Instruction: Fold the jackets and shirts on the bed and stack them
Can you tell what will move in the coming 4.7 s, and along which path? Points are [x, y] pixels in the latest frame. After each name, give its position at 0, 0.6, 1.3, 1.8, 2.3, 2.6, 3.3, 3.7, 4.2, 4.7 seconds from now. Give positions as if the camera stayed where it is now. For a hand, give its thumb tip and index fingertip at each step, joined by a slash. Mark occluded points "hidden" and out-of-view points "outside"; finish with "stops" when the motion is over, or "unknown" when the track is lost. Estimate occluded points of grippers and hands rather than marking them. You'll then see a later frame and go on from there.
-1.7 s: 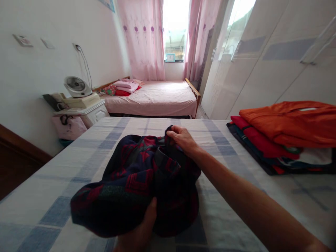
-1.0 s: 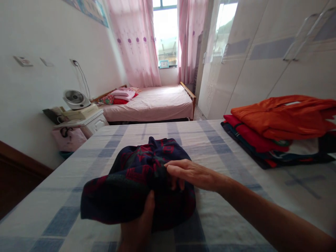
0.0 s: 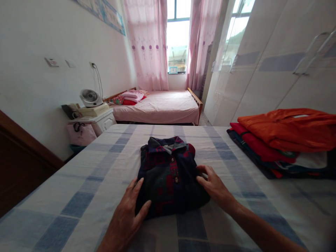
dark plaid shirt: [171, 176] [166, 129] [179, 193] [178, 193] [179, 192] [185, 184] [305, 110] [292, 131] stops
left hand: [145, 201]/[145, 179] [135, 111]/[135, 108] [141, 206]/[143, 190] [141, 186]/[140, 178] [151, 183]/[151, 172] [163, 177]/[163, 165] [256, 95]/[249, 92] [213, 160]/[220, 153] [179, 177]/[185, 173] [180, 178]/[185, 173]
right hand: [197, 175]/[195, 168] [193, 109]/[194, 107] [214, 184]/[210, 175] [204, 173]/[203, 168] [203, 167]/[195, 170] [209, 174]/[201, 166] [327, 116]/[325, 112] [325, 164]/[320, 162] [291, 110]/[294, 102] [277, 130]/[280, 125]

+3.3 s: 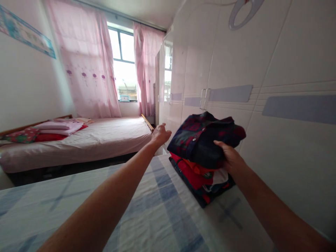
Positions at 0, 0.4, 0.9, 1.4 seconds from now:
dark plaid shirt: [205, 139] [205, 154] stops
left hand: [174, 130]/[171, 127] [148, 214]/[156, 199] outside outside
right hand: [214, 143]/[213, 140] [225, 183]/[224, 180] [197, 140]/[198, 132] [198, 153]/[200, 148]

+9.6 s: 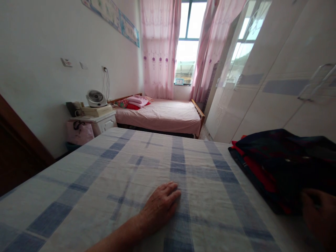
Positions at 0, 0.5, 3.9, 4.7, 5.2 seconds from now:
dark plaid shirt: hidden [291, 174] [83, 171] [84, 164] [84, 164]
orange shirt: hidden hidden [305, 163] [301, 160] [148, 192]
left hand: [172, 203]/[182, 195] [172, 203]/[182, 194] [85, 167]/[91, 164] [151, 184]/[157, 180] unknown

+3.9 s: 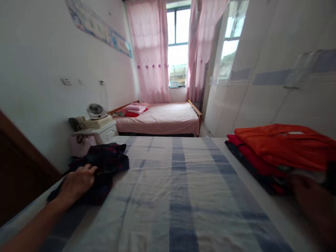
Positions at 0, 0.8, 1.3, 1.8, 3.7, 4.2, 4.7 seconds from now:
dark plaid shirt: [94, 174] [55, 205] stops
orange shirt: [289, 146] [286, 143] [149, 182] [160, 199] hidden hidden [57, 167]
left hand: [94, 174]/[99, 171] [155, 182]/[160, 179] unknown

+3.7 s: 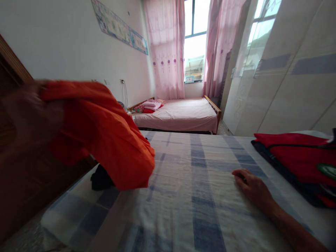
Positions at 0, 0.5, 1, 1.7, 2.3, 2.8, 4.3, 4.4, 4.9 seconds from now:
red, white and navy jacket: [299, 157] [299, 157] [299, 157] [330, 159] hidden [196, 182] [163, 183] [158, 188] [139, 150]
right hand: [237, 177]/[233, 175] [237, 177]/[233, 176] [239, 174]/[234, 173] [306, 151]/[322, 155] [213, 143]/[210, 142] [230, 169]/[220, 173] [248, 172]/[246, 169] [247, 172]/[245, 169] [244, 174]/[242, 170]

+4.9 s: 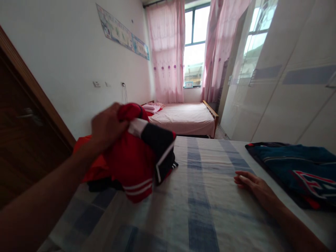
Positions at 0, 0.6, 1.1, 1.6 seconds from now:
red, white and navy jacket: [138, 150] [112, 165] [105, 161] [105, 161]
left hand: [130, 121]/[122, 112] [116, 148]/[115, 144] [152, 153]/[153, 149] [193, 185]/[198, 183]

